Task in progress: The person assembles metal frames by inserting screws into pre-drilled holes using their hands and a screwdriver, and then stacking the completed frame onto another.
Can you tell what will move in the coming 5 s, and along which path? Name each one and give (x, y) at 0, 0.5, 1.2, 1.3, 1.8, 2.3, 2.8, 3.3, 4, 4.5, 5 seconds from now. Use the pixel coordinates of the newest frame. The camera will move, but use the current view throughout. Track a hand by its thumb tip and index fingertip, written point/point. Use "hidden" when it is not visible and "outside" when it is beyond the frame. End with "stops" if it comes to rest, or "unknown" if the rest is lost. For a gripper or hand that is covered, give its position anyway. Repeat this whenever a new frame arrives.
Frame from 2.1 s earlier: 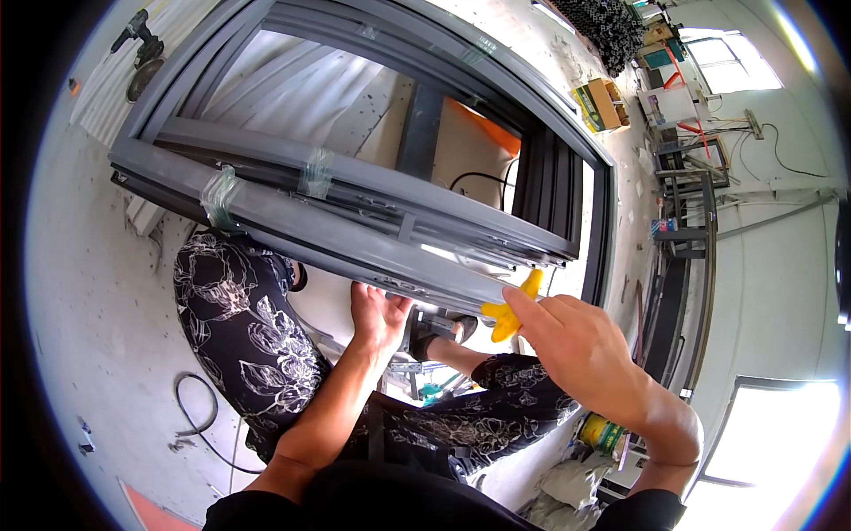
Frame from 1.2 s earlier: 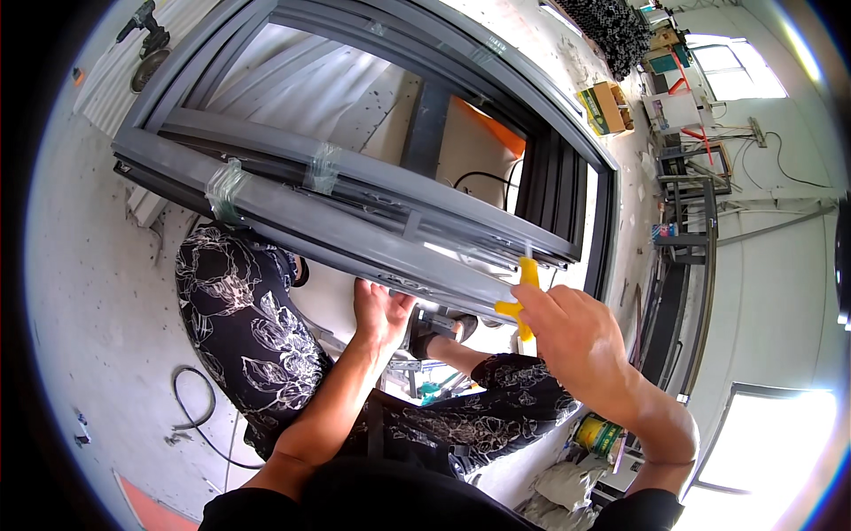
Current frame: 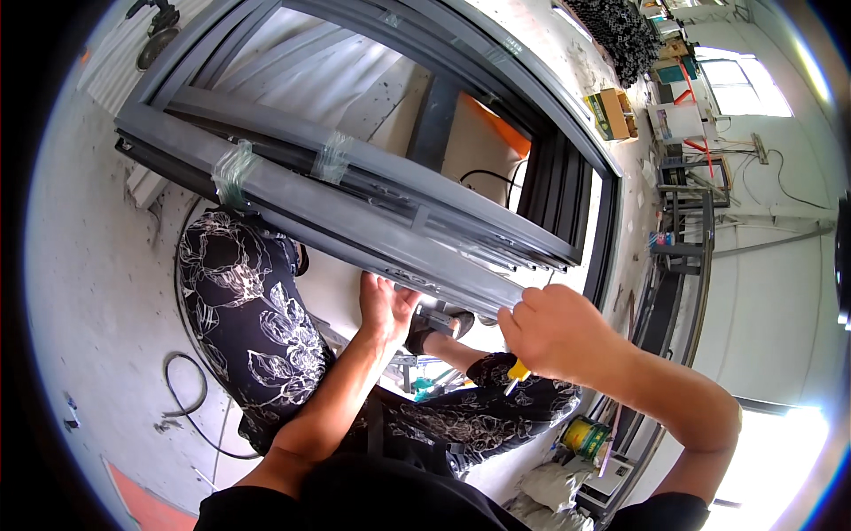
yellow T-handle hex screwdriver: (521, 345) (531, 307) (507, 297) (503, 280) (498, 250) (554, 218) (563, 237) (562, 223) (589, 215) (578, 251) (575, 284)
large gray metal frame: (395, 143) (393, 148) (396, 149) (399, 147) (413, 133) (431, 127) (419, 140) (409, 144) (427, 143) (426, 141) (411, 137)
left hand: (375, 256)/(400, 249) (370, 257)/(395, 250) (372, 255)/(398, 249) (370, 251)/(395, 245) (374, 230)/(397, 224) (385, 217)/(410, 216) (384, 225)/(410, 223) (396, 230)/(414, 228) (420, 229)/(440, 225) (411, 233)/(431, 227) (401, 235)/(423, 228)
right hand: (528, 340)/(517, 320) (498, 313)/(504, 330) (484, 320)/(504, 260) (483, 315)/(494, 263) (516, 275)/(516, 235) (572, 236)/(580, 221) (574, 255)/(579, 201) (575, 239)/(571, 180) (603, 226)/(606, 197) (600, 260)/(602, 225) (608, 295)/(598, 267)

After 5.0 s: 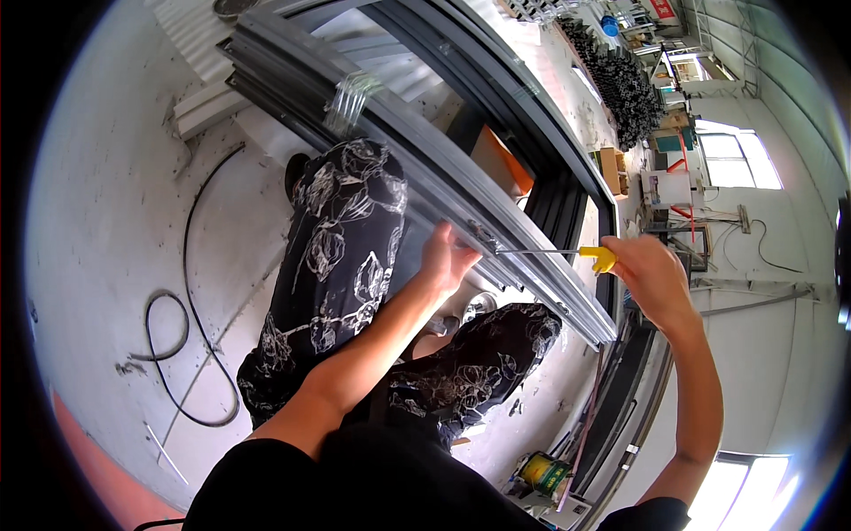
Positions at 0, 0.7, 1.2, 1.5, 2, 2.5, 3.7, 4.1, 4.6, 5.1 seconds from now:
yellow T-handle hex screwdriver: (594, 255) (582, 253) (584, 266) (576, 255) (570, 274) (570, 277) (566, 270) (569, 260) (573, 266) (562, 264)
large gray metal frame: (476, 143) (475, 126) (480, 129) (476, 130) (474, 136) (475, 141) (475, 135) stops
left hand: (452, 216)/(465, 218) (444, 218)/(464, 220) (439, 223)/(460, 223) (438, 224)/(457, 225) (432, 226)/(451, 229) (432, 228)/(451, 231) (436, 225)/(454, 229) stops
right hand: (616, 264)/(611, 243) (599, 269)/(600, 250) (602, 280)/(597, 258) (585, 267)/(593, 243) (585, 296)/(574, 268) (569, 294)/(567, 267) (568, 273)/(568, 255) (586, 292)/(583, 264) (580, 251)/(582, 238) (573, 269)/(568, 254)

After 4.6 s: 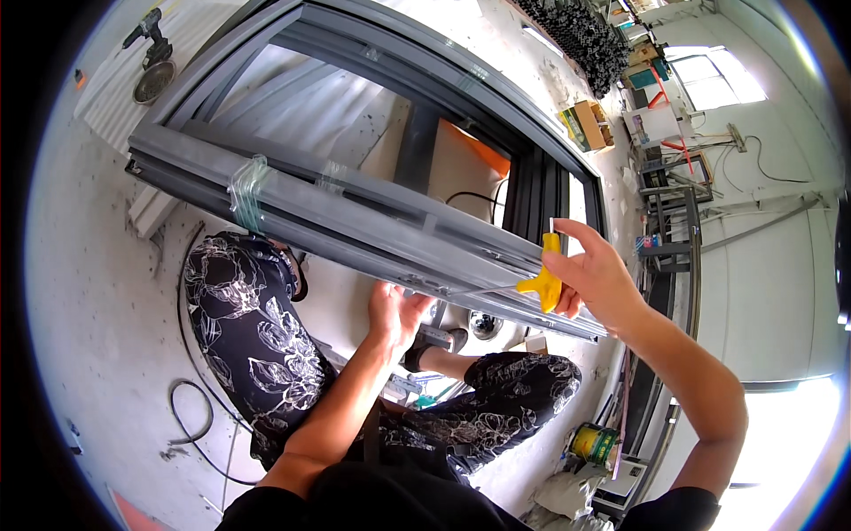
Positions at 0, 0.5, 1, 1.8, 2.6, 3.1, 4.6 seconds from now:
yellow T-handle hex screwdriver: (543, 281) (527, 284) (541, 301) (551, 291) (502, 297) (511, 313) (526, 323)
large gray metal frame: (395, 150) (394, 147) (389, 149) (395, 150) (391, 162) (404, 167) (400, 167)
left hand: (388, 263)/(413, 259) (388, 260)/(413, 255) (387, 261)/(413, 257) (391, 261)/(416, 257) (369, 266)/(393, 263) (372, 269)/(399, 270) (378, 277)/(406, 276)
right hand: (545, 265)/(550, 239) (541, 289)/(533, 268) (563, 312)/(552, 285) (548, 269)/(538, 265) (502, 294)/(512, 260) (507, 339)/(527, 302) (533, 296)/(517, 291)

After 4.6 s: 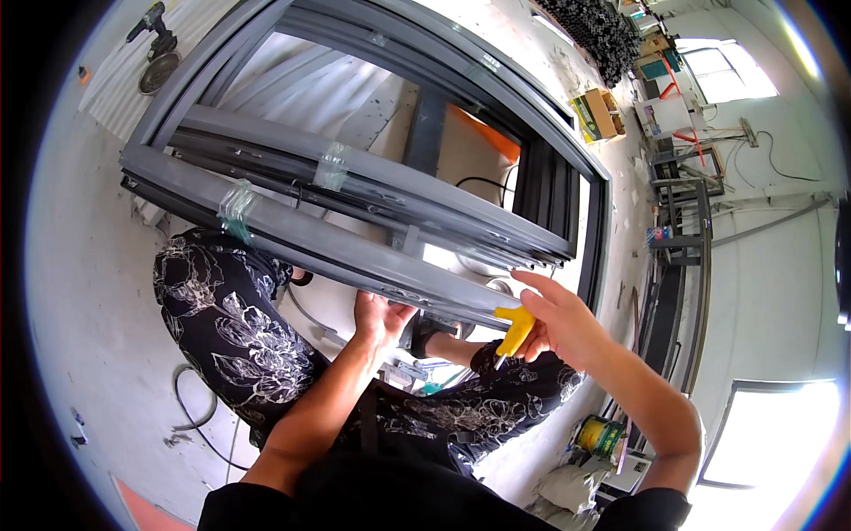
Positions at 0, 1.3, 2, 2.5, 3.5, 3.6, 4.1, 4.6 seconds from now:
yellow T-handle hex screwdriver: (515, 323) (510, 328) (486, 335) (474, 315) (546, 266) (550, 254) (534, 272) (531, 277)
large gray metal frame: (391, 157) (386, 155) (384, 157) (381, 160) (408, 151) (408, 153) (404, 145) (397, 151)
left hand: (369, 269)/(399, 268) (366, 269)/(394, 267) (366, 268)/(394, 266) (361, 267)/(389, 265) (397, 264)/(417, 261) (405, 264)/(425, 262) (392, 263)/(413, 261) (386, 264)/(408, 265)
right hand: (522, 295)/(508, 288) (513, 313)/(514, 292) (470, 354)/(508, 324) (447, 319)/(460, 329) (519, 248)/(518, 263) (529, 239)/(528, 254) (510, 278)/(505, 277) (516, 270)/(501, 255)

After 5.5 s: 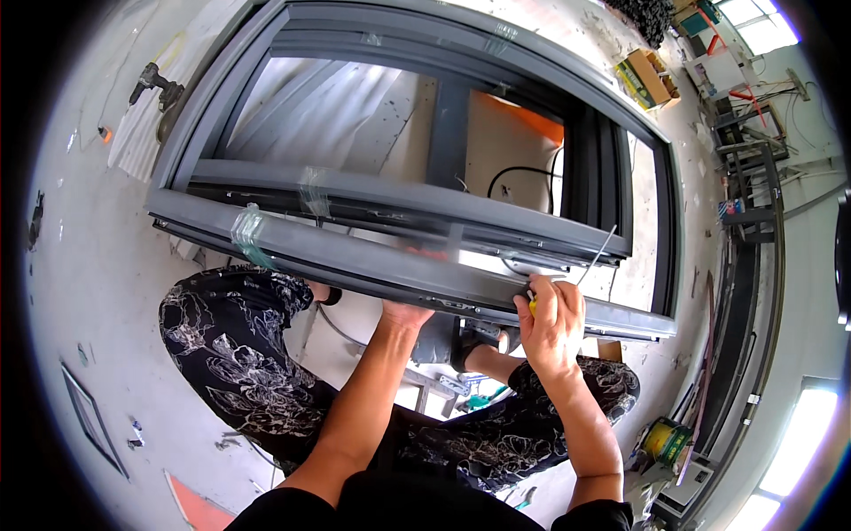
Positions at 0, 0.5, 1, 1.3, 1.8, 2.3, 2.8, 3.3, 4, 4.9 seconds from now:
yellow T-handle hex screwdriver: (539, 299) (542, 303) (532, 317) (469, 391) (417, 412) (396, 407) (452, 385) (413, 456) (411, 501) (522, 463)
large gray metal frame: (425, 153) (422, 156) (442, 165) (437, 139) stops
small metal screw: hidden hidden hidden hidden hidden hidden hidden hidden (439, 442) (386, 365)
left hand: (396, 246)/(411, 259) (402, 240)/(409, 261) (393, 254)/(406, 261) (435, 352)/(459, 381) (437, 397)/(435, 410) (412, 384)/(412, 397) (475, 394)/(468, 389) (459, 435)/(456, 425) (426, 453)/(437, 445) (373, 360)/(381, 358)
right hand: (521, 298)/(537, 277) (526, 294)/(539, 281) (512, 317)/(526, 298) (443, 436)/(443, 426) (548, 326)/(545, 322) (517, 311)/(520, 303) (505, 384)/(509, 377) (471, 456)/(486, 453) (419, 476)/(409, 471) (516, 466)/(535, 463)

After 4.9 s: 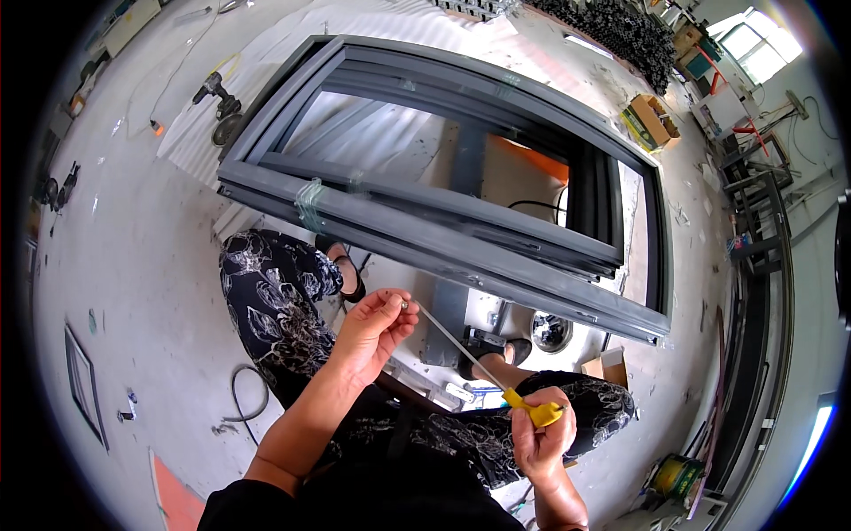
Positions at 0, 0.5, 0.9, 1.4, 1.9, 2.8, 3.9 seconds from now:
yellow T-handle hex screwdriver: (519, 402) (515, 404) (512, 403) (506, 393) (508, 387) (495, 310) (452, 246)
small metal screw: (407, 304) (405, 302) (403, 301) (396, 293) (400, 291) (442, 283) hidden
left hand: (397, 297)/(403, 298) (395, 298)/(402, 303) (393, 296)/(400, 301) (388, 290)/(395, 294) (392, 285)/(398, 292) (435, 276)/(442, 286) (446, 265)/(452, 255)
right hand: (514, 408)/(530, 401) (508, 409)/(526, 401) (504, 407)/(521, 399) (498, 399)/(514, 391) (498, 394)/(512, 382) (499, 332)/(510, 300) (477, 263)/(478, 235)

